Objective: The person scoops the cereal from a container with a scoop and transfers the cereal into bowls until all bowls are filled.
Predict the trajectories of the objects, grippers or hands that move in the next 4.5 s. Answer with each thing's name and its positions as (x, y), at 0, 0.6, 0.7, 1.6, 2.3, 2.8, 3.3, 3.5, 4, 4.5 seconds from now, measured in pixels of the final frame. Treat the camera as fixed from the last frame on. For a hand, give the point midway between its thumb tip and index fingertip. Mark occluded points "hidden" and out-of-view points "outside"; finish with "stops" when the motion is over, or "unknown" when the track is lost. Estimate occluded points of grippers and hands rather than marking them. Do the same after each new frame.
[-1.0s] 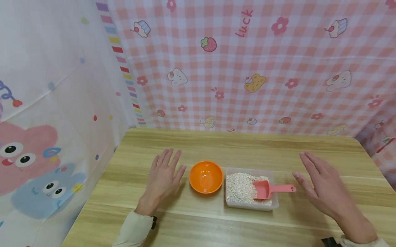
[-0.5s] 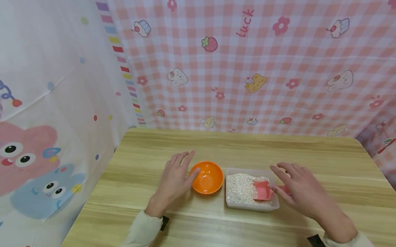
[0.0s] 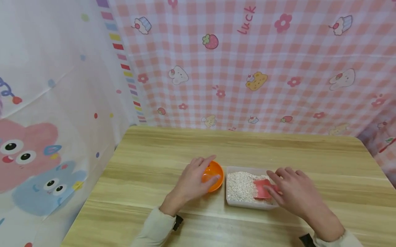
left hand: (216, 165) (229, 175) (229, 176) (229, 180) (230, 180) (229, 180) (229, 180) (229, 180) (228, 178) (211, 167)
right hand: (263, 179) (259, 184) (259, 184) (260, 188) (254, 186) (257, 186) stops

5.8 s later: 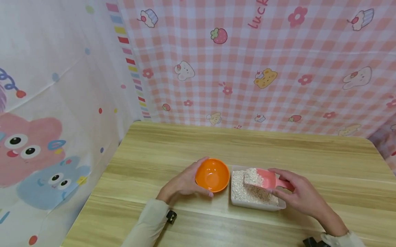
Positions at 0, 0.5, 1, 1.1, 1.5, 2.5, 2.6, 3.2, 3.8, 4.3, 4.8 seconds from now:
pink plastic scoop: (268, 180) (266, 177) (261, 174) (260, 173) (253, 170) (239, 169) (238, 169) (234, 168) (229, 168) (227, 169) (231, 168)
right hand: (265, 178) (263, 176) (258, 173) (257, 172) (250, 169) (235, 167) (234, 167) (230, 166) (224, 167) (224, 168) (228, 168)

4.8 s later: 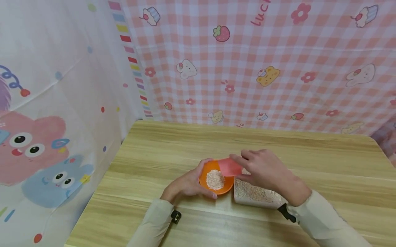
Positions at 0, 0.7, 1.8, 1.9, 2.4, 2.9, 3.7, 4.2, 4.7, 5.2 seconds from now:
pink plastic scoop: (234, 167) (248, 168) (269, 181) (269, 181) (269, 185) (267, 188) (259, 187) stops
left hand: (214, 174) (213, 171) (235, 176) stops
right hand: (230, 166) (246, 167) (266, 181) (267, 181) (267, 184) (262, 187) (249, 185) (248, 185) (249, 185) (252, 185)

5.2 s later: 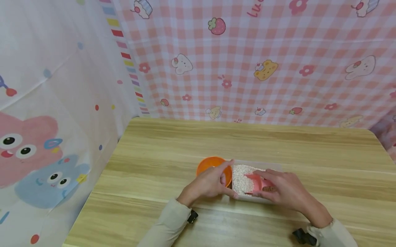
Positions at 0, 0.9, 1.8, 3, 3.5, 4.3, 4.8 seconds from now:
left hand: (234, 175) (234, 174) (232, 173) (208, 167) unknown
right hand: (250, 182) (253, 181) (255, 179) (256, 177) stops

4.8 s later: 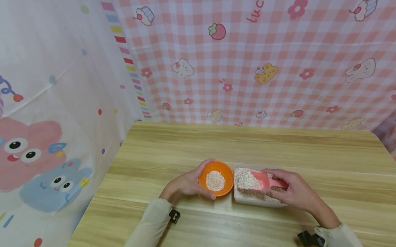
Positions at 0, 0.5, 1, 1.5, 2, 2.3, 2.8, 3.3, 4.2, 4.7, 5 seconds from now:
pink plastic scoop: (262, 181) (262, 181) (260, 177) (252, 171) (247, 169) (245, 170) (244, 169) (243, 170) (232, 176) stops
right hand: (259, 179) (259, 179) (257, 176) (248, 169) (243, 168) (242, 168) (241, 168) (239, 169) (228, 175) stops

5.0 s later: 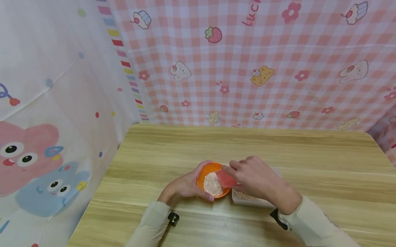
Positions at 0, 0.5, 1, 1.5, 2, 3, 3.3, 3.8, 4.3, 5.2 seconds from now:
pink plastic scoop: (229, 177) (238, 173) (258, 173) (271, 179) (274, 182) (271, 187) (269, 188) (267, 189) (264, 188) (263, 188)
left hand: (213, 176) (212, 176) (211, 176) (210, 167) (226, 171) (235, 177) stops
right hand: (225, 176) (235, 172) (254, 173) (267, 178) (269, 181) (263, 186) (263, 186) (260, 187) (254, 187) (253, 187)

